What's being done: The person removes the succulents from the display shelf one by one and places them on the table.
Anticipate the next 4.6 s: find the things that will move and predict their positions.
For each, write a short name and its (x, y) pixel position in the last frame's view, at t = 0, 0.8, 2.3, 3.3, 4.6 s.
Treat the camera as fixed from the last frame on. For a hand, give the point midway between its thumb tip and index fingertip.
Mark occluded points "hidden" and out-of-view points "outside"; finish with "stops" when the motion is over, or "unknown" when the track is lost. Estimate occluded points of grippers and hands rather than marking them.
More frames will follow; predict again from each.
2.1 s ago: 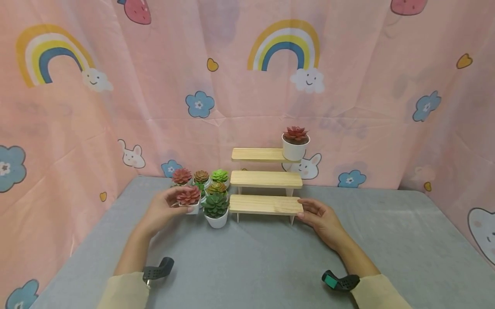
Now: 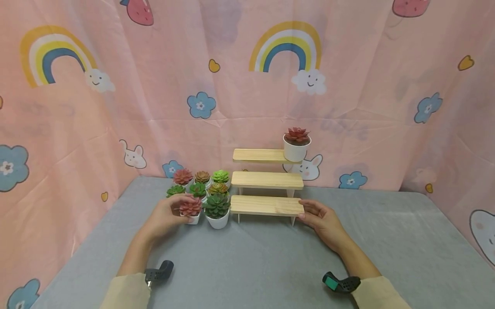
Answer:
red succulent in round white pot: (296, 145) (296, 145) (296, 145) (296, 146) (260, 165)
left hand: (203, 210) (204, 207) (283, 137) (314, 142) (273, 167)

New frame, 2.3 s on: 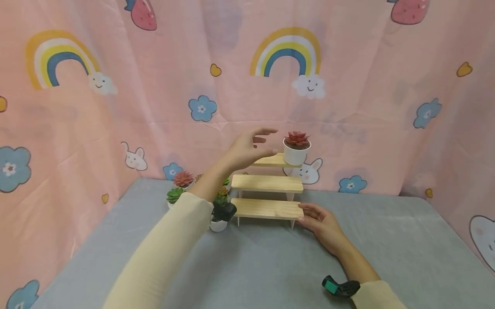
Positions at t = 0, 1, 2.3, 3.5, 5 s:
red succulent in round white pot: (296, 149) (296, 150) (260, 168) (173, 189) (164, 208)
left hand: (283, 141) (313, 145) (273, 170) (186, 190) (175, 206)

